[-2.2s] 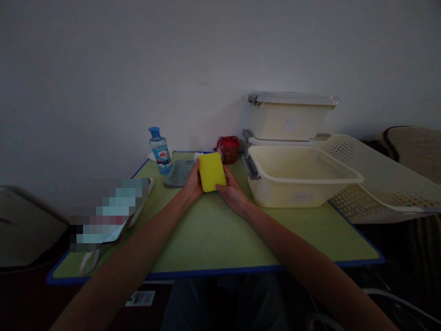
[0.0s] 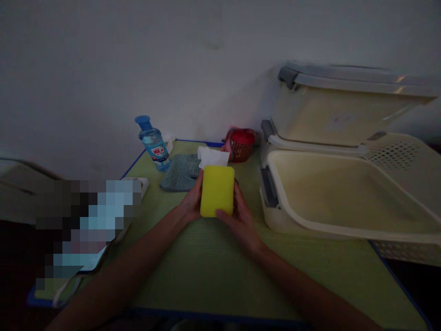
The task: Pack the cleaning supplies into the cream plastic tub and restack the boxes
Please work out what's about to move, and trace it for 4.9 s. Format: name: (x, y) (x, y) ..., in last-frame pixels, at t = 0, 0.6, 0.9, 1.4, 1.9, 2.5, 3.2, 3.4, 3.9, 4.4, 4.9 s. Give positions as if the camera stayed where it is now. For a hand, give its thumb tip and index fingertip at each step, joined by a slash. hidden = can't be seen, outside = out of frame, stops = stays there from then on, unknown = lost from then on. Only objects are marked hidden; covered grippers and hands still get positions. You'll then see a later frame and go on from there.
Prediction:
yellow and green sponge: (217, 191) (230, 181) (232, 187) (222, 182) (223, 182) (221, 183) (219, 183) (221, 181) (220, 183) (214, 190) (211, 206)
left hand: (206, 168)/(226, 176) (215, 174)/(208, 163) (227, 194)/(224, 173) (203, 169)/(227, 169) (206, 170)/(226, 169) (211, 173)/(218, 170) (202, 168)/(224, 167) (204, 169)/(224, 167) (211, 170)/(225, 166) (204, 171)/(221, 168) (210, 182)/(222, 182)
right hand: (216, 209)/(230, 178) (223, 202)/(241, 175) (222, 206)/(232, 178) (221, 207)/(236, 173) (222, 207)/(234, 173) (221, 209)/(231, 177) (221, 209)/(224, 186) (221, 209)/(228, 185) (221, 211)/(226, 190) (214, 217)/(213, 202) (206, 236)/(204, 209)

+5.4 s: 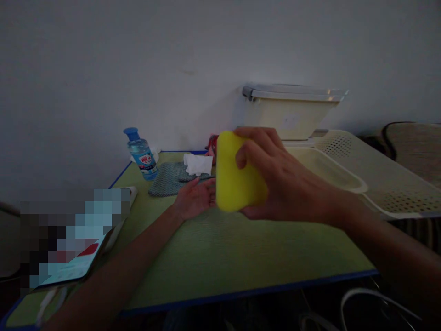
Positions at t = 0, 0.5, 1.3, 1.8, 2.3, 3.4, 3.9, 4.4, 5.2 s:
yellow and green sponge: (238, 172) (287, 166) (286, 194) (279, 198) (261, 195) (256, 192) (258, 187) (255, 183) (266, 178)
open cream plastic tub: (317, 173) (317, 173) (327, 187) (327, 197) (325, 192) (305, 185) (296, 184) (291, 181) (303, 179)
right hand: (242, 200)/(237, 168) (287, 183)/(286, 161) (291, 211)/(278, 188) (288, 219)/(272, 191) (277, 208)/(262, 196) (282, 209)/(267, 204) (281, 200)/(268, 204) (278, 190)/(269, 200) (269, 168)/(247, 175)

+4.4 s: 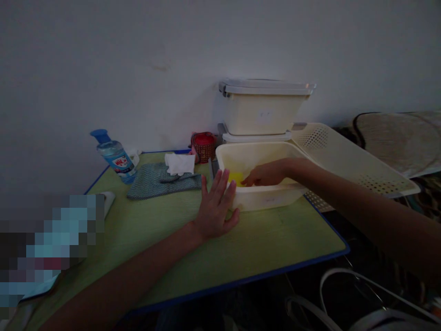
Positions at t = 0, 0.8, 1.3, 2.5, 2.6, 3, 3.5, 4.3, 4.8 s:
yellow and green sponge: (236, 178) (244, 174) stops
open cream plastic tub: (265, 175) (278, 171) stops
white glove: (180, 164) (180, 164) (180, 164) (184, 163) (183, 163) (183, 162) (180, 164) (185, 208) (188, 208)
left hand: (237, 207)/(236, 182) (209, 177)/(199, 149) (213, 186)/(216, 166) (187, 175)/(192, 174) (186, 176)/(191, 174) (179, 171)/(181, 169) (174, 156)/(167, 157) (171, 194)/(176, 185) (184, 190)/(171, 174)
right hand: (257, 184)/(248, 194) (227, 164)/(212, 171) (207, 182)/(197, 185) (198, 220)/(197, 221) (199, 218)/(198, 219) (204, 210)/(200, 212) (206, 209)/(197, 204) stops

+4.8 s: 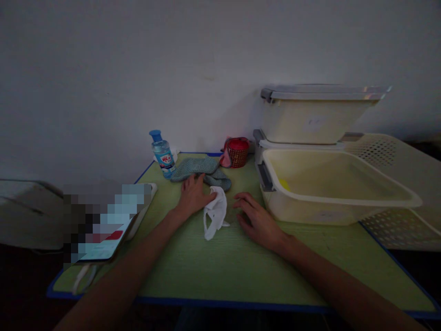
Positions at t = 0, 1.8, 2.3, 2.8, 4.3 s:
white glove: (216, 211) (214, 206) (214, 207) (217, 211) (235, 212)
white glove: (174, 155) hidden (144, 172) (189, 192) (209, 211)
right hand: (240, 214)/(231, 209) (226, 234)/(221, 224) (226, 233)/(221, 224) (226, 228)/(223, 224) (237, 219)/(235, 220)

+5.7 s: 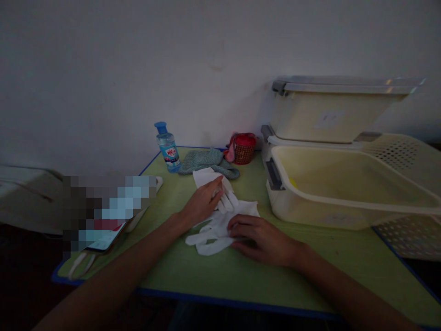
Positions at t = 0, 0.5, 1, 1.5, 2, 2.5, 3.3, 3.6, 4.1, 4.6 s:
white glove: (224, 228) (224, 232) (225, 231) (232, 218) (231, 214) (235, 233) (241, 249) (243, 244) (237, 243) (217, 188)
white glove: (215, 186) (217, 187) (213, 181) (213, 181) (213, 181) (213, 181) (213, 181) (230, 182) (236, 196) (222, 227)
left hand: (221, 191)/(224, 178) (216, 193)/(216, 198) (228, 208)/(227, 211) (230, 215)/(234, 210) (234, 226)/(242, 202) (236, 240)/(245, 214) (240, 266)/(254, 228) (248, 259)/(253, 221) (239, 237)/(245, 210) (228, 204)/(231, 195)
right hand: (234, 244)/(231, 244) (242, 230)/(235, 240) (244, 227)/(238, 234) (240, 233)/(233, 238) (240, 252)/(228, 253) (243, 221)/(237, 226) (238, 213)/(233, 199) (243, 208)/(242, 181) (250, 227)/(249, 199) (249, 246)/(241, 251)

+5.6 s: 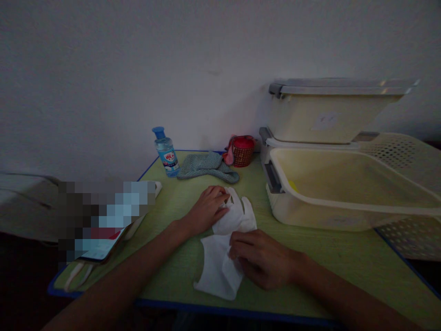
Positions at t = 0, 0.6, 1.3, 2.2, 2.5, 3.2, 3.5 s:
white glove: (226, 248) (225, 248) (224, 248) (223, 241) (223, 225) (219, 195) (221, 187)
left hand: (228, 208)/(232, 197) (225, 205)/(230, 192) (237, 227)/(244, 203) (228, 219)/(231, 208) (229, 209)/(233, 202) (214, 187)/(219, 178) (214, 202)/(220, 175)
right hand: (243, 259)/(231, 262) (241, 259)/(231, 263) (244, 250)/(231, 251) (254, 226)/(251, 238) (249, 211)/(246, 189) (239, 235)/(225, 232) (241, 231)/(226, 205)

